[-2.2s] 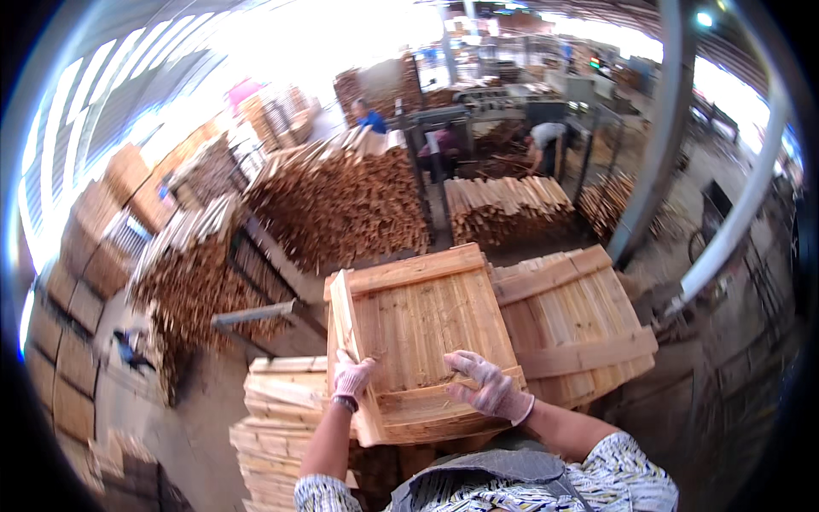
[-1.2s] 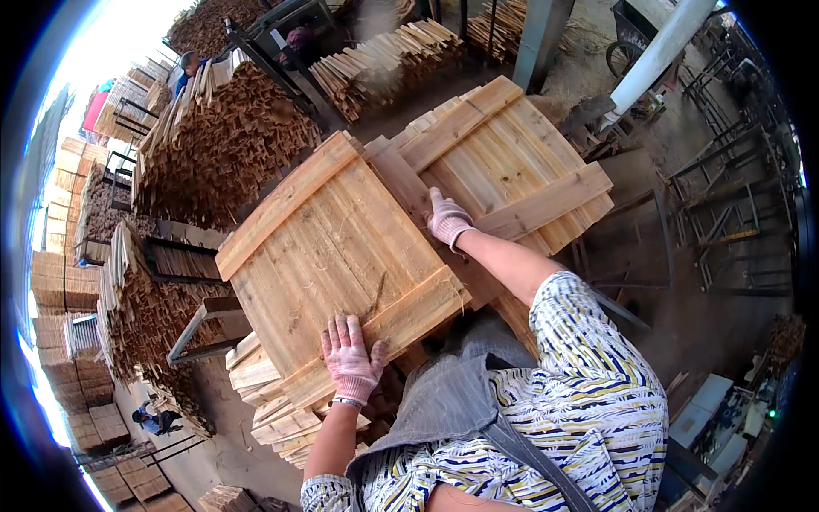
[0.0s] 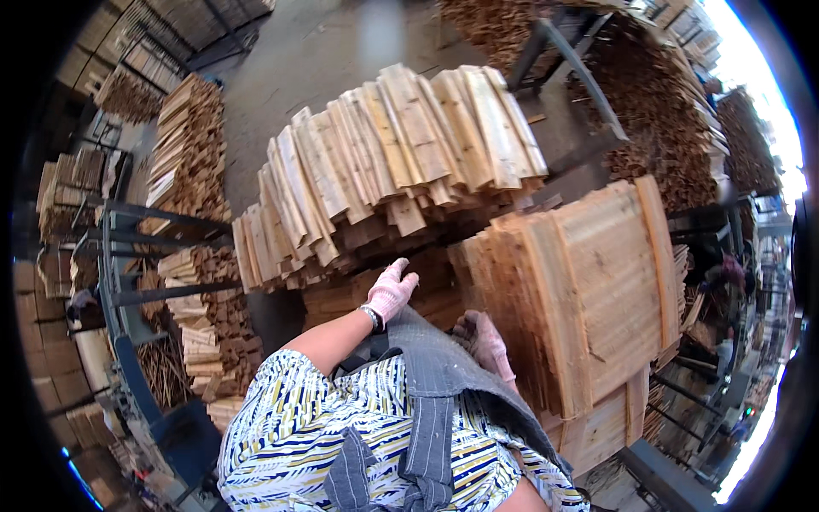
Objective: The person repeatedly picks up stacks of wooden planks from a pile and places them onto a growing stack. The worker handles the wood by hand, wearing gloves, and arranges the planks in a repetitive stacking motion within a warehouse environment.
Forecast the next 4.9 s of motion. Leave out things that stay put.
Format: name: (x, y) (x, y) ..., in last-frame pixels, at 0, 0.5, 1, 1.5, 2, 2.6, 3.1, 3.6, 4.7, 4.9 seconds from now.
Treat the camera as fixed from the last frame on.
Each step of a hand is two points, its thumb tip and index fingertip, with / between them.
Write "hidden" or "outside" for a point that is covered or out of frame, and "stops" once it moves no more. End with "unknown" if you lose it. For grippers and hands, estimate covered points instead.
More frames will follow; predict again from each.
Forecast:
bundle of wooden planks: (314, 173) (314, 173) (314, 173) (314, 175) (315, 180) (317, 180) (321, 215) (332, 218) (330, 222) (320, 219)
left hand: (412, 275)/(402, 261) (298, 247)/(296, 254) (272, 220)/(267, 217) (280, 182)/(287, 189) (284, 187)/(285, 195) (284, 194)/(289, 202) (294, 266)/(300, 276) (290, 266)/(306, 278) (287, 286)/(295, 287) (272, 292)/(278, 291)
right hand: (479, 313)/(464, 314) (405, 247)/(397, 266) (354, 211)/(362, 222) (350, 234)/(349, 228) (349, 223)/(351, 222) (351, 218)/(352, 222) (373, 280)/(384, 288) (400, 247)/(403, 257) (392, 238)/(381, 242) (375, 225)/(363, 230)

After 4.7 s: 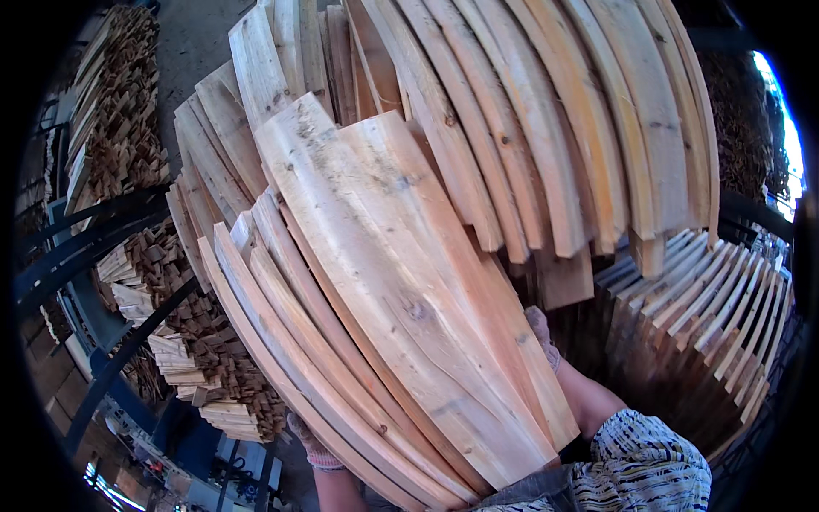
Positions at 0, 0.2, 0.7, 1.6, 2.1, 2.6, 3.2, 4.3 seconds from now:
bundle of wooden planks: (384, 314) (379, 366) hidden hidden (750, 429) (748, 398) (739, 389) (744, 386)
yellowish wooden plank: hidden hidden hidden hidden (724, 417) (710, 414) (665, 426) (670, 423)
left hand: (296, 419)/(302, 389) (281, 460)/(280, 423) outside/(187, 495) unknown
right hand: (523, 320)/(497, 325) (524, 336)/(489, 345) (727, 464)/(698, 478) unknown

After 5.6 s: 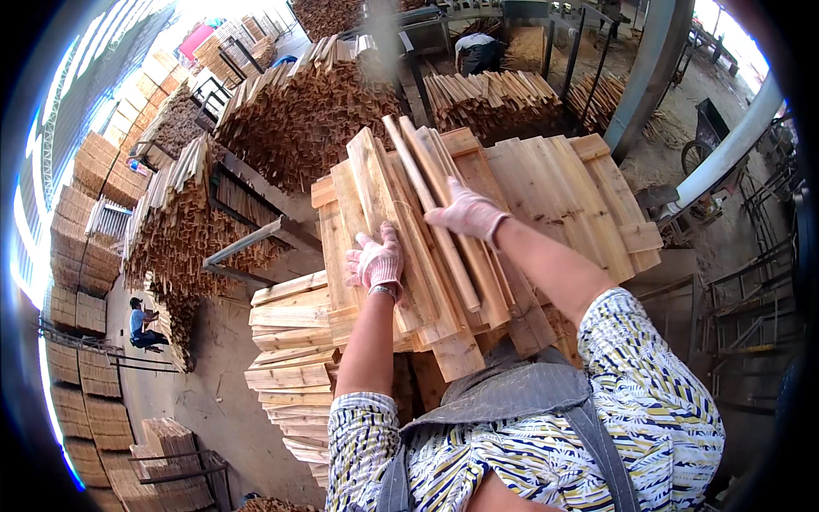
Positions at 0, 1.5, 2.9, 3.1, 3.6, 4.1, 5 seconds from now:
bundle of wooden planks: hidden (437, 229) (415, 242) (425, 237) (426, 245) (429, 244) (425, 224)
wide golden wooden plank: (448, 211) (565, 138) (614, 195) (618, 189) (624, 209) (630, 194) (630, 194)
flat tan wooden plank: (512, 264) (512, 264) (512, 264) (512, 264) (512, 264) (510, 265) (610, 214)
right hand: (431, 217)/(455, 181) (583, 171)/(592, 150) (610, 192)/(620, 173) (627, 187)/(633, 168) (624, 199)/(636, 183) (486, 227)/(490, 222) (594, 221)/(610, 212)

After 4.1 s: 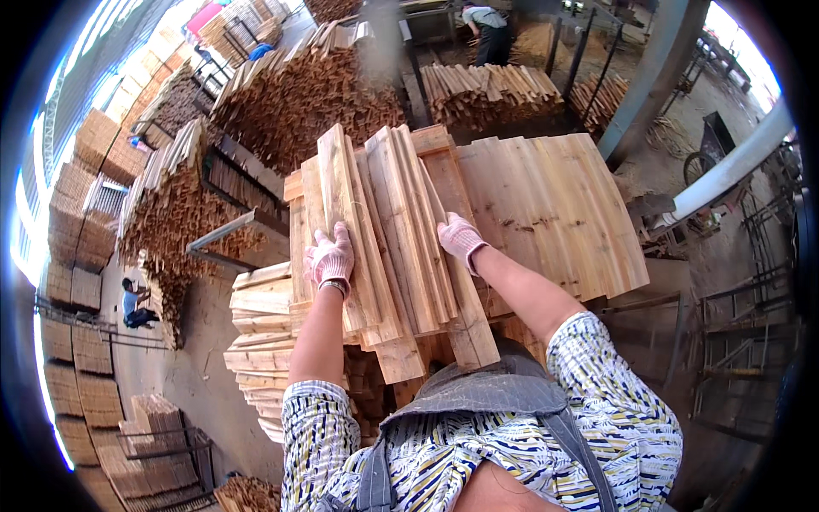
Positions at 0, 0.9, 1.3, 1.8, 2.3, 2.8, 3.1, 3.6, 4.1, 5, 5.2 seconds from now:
bundle of wooden planks: (377, 243) (379, 221) (378, 221) (385, 216) (383, 223) (375, 233) (371, 236) (369, 243) (360, 245) (352, 247) (352, 246)
flat tan wooden plank: (458, 269) (574, 221) (601, 303) (598, 295) (585, 305) (587, 264) (575, 264) stops
light wooden plank: hidden hidden hidden hidden hidden hidden hidden (415, 225) (413, 231) (435, 217) (441, 217)
left hand: (339, 223)/(315, 231) (339, 206)/(340, 208) (352, 203)/(356, 209) (353, 202)/(356, 206) (340, 205)/(345, 210) (333, 210)/(329, 217) (333, 220)/(330, 225) (335, 229)/(314, 235) stops
right hand: (437, 228)/(444, 222) (557, 227)/(578, 217) (617, 301)/(617, 301) (597, 300)/(605, 276) (596, 299)/(597, 302) (584, 285)/(573, 258) (581, 282)/(566, 258) (413, 231)/(427, 211) (397, 228)/(423, 205) (422, 213)/(444, 188) (420, 233)/(441, 184)

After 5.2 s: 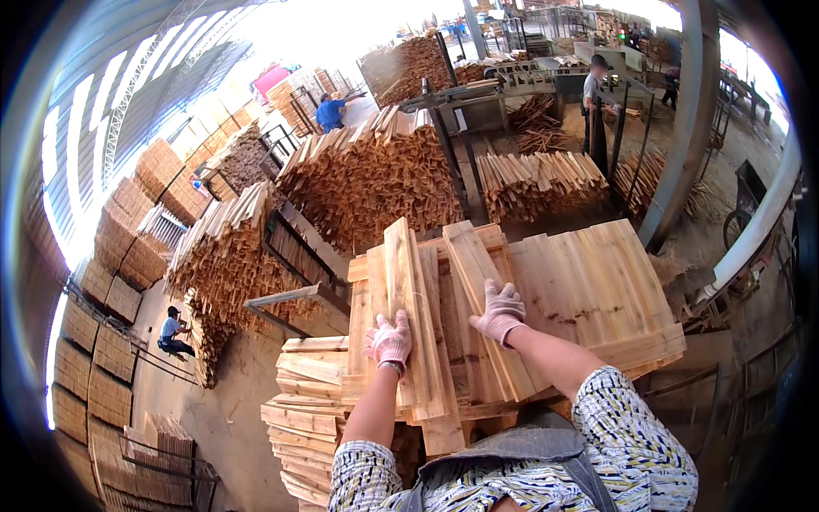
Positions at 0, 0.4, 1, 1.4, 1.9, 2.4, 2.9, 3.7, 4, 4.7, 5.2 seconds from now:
bundle of wooden planks: (412, 326) (410, 326) (398, 328) (399, 337) (408, 347) (414, 330) (407, 324) (411, 337) (424, 337) (394, 327) (394, 327)
light wooden plank: (493, 307) (572, 273) (602, 252) (579, 236) (616, 228) stops
knotty pale wooden plank: hidden (487, 309) (487, 309) (487, 309) (471, 328) (536, 303) (583, 296) (557, 312) (562, 300) stops
bark-edged wooden plank: hidden hidden hidden hidden hidden hidden hidden (403, 314) (423, 318) (451, 272) (440, 318)
left hand: (400, 312)/(377, 316) (404, 309)/(379, 315) (409, 292)/(381, 301) (407, 302)/(381, 311) (404, 320)/(375, 327) (404, 307)/(378, 317) (406, 298)/(381, 306) (402, 308)/(379, 317) (418, 312)/(402, 317) (439, 302)/(417, 284) (436, 322)/(430, 314)
right hand: (473, 320)/(495, 277) (582, 307)/(582, 266) (607, 266)/(590, 247) (587, 237)/(567, 227) (473, 315)/(478, 308) (540, 290)/(538, 277) (575, 302)/(599, 273) (538, 310)/(556, 286) (417, 313)/(436, 303) (465, 316)/(463, 280) (445, 333)/(448, 318)

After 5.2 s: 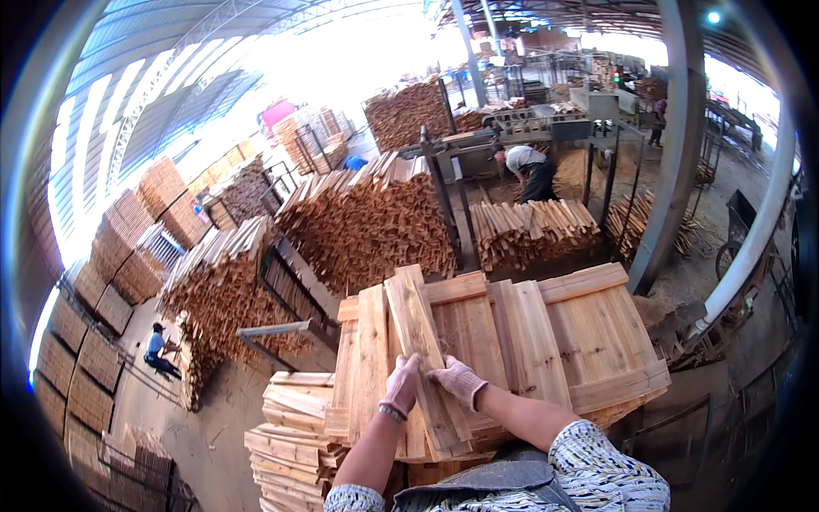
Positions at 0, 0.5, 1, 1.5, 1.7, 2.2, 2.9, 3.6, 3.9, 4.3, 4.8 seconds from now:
bark-edged wooden plank: (425, 358) (558, 318) (575, 334) (596, 341) (591, 322) (591, 322) (591, 322) (591, 322) (591, 322) hidden hidden
pinkish wooden plank: (433, 333) (436, 343) (436, 343) (436, 343) (436, 343) (426, 352) (448, 359) (584, 346) (578, 346) (602, 331) (622, 320)
left hand: (419, 361)/(414, 353) (416, 368)/(377, 353) unknown
right hand: (427, 370)/(431, 357) (572, 330)/(573, 313) (565, 341)/(586, 320) (584, 355)/(598, 334) (498, 338)/(513, 310) (405, 346)/(429, 331) (441, 348)/(461, 330) (583, 338)/(589, 319) (567, 357)/(584, 318) (595, 335)/(611, 301) (621, 317)/(633, 288)

